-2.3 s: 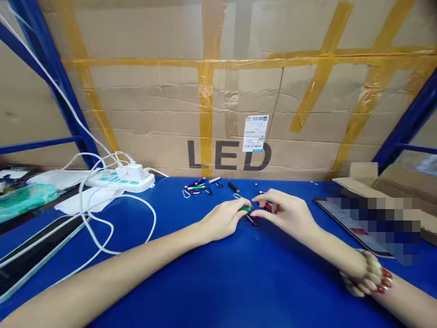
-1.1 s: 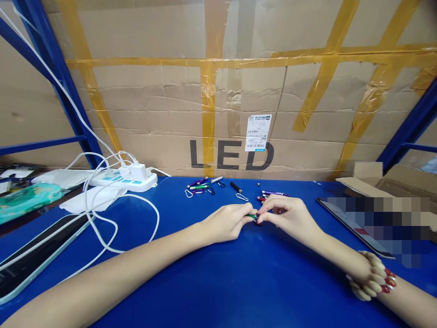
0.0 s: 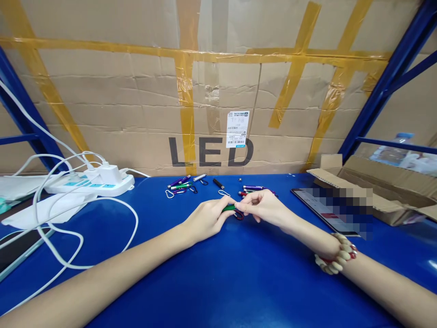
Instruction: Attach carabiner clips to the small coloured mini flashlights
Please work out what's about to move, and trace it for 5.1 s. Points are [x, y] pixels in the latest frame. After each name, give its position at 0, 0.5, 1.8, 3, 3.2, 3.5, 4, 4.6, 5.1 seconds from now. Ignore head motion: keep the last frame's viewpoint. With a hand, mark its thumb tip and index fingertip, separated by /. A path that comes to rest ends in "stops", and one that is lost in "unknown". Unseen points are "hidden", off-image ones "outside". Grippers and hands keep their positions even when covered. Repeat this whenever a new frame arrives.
left hand: [234, 212]/[238, 209] [233, 209]/[238, 204] [227, 205]/[233, 201] [232, 210]/[239, 206] [233, 210]/[239, 205] [233, 209]/[240, 205] [232, 207]/[239, 202] [234, 212]/[238, 213] [233, 217]/[237, 215]
right hand: [233, 207]/[240, 213] [233, 204]/[243, 214] [241, 200]/[234, 197] [238, 204]/[238, 205] [237, 204]/[238, 205] [237, 204]/[237, 205] [238, 204]/[237, 205] [239, 211]/[237, 210] [235, 214]/[239, 216]

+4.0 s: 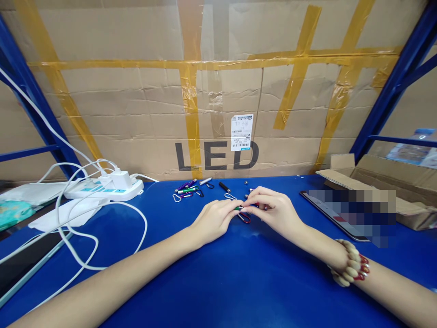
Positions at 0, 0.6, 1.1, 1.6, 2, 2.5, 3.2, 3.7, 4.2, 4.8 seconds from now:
green mini flashlight: [238, 208] [239, 213] [240, 217] [239, 216] [238, 213] [236, 211] [236, 211] [235, 208] [236, 209] [238, 217]
left hand: [239, 211]/[245, 205] [241, 216]/[244, 216] [240, 221]/[245, 219] [239, 219]/[242, 218] [240, 217]/[245, 215] [240, 216]/[246, 211] [238, 214]/[245, 208] [236, 211]/[242, 207] [237, 212]/[242, 209] [240, 220]/[244, 220]
right hand: [244, 207]/[244, 208] [246, 214]/[244, 213] [242, 217]/[247, 219] [241, 215]/[245, 219] [240, 214]/[248, 220] [239, 212]/[248, 220] [238, 212]/[246, 220] [241, 211]/[242, 207] [243, 211]/[241, 210] [241, 218]/[246, 221]

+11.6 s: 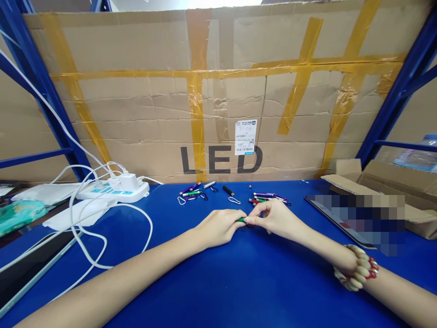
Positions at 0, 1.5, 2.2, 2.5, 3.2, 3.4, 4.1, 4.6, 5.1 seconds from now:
green mini flashlight: [241, 220] [238, 216] [238, 214] [238, 215] [238, 219] [237, 220] [237, 216] [233, 208] [236, 218]
left hand: [244, 223]/[248, 224] [244, 218]/[243, 222] [242, 218]/[240, 215] [243, 218]/[242, 217] [241, 223]/[237, 226] [240, 224]/[237, 227] [240, 218]/[239, 222] [237, 210]/[237, 206] [235, 221]/[237, 224]
right hand: [244, 218]/[249, 225] [249, 217]/[244, 214] [247, 213]/[239, 214] [245, 214]/[244, 215] [241, 229]/[258, 240] [244, 237]/[256, 246] [248, 215]/[257, 223] [248, 237]/[246, 226] [254, 201]/[252, 189]

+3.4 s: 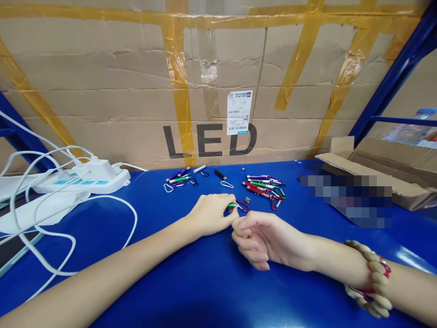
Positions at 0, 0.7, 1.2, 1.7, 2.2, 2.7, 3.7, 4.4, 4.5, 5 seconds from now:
green mini flashlight: [231, 206] [230, 201] [225, 193] [230, 204] [231, 205] [234, 205] [231, 198] [224, 196] [223, 197] [224, 202]
left hand: [234, 210]/[231, 214] [234, 204]/[232, 208] [230, 196]/[230, 191] [228, 207]/[230, 210] [228, 209]/[230, 210] [232, 210]/[231, 210] [230, 205]/[230, 200] [226, 198]/[227, 199] [226, 198]/[227, 199] [226, 200]/[223, 210]
right hand: [239, 227]/[253, 235] [244, 201]/[253, 210] [243, 224]/[240, 212] [249, 184]/[246, 171] [246, 167]/[240, 165] [246, 172]/[246, 173] unknown

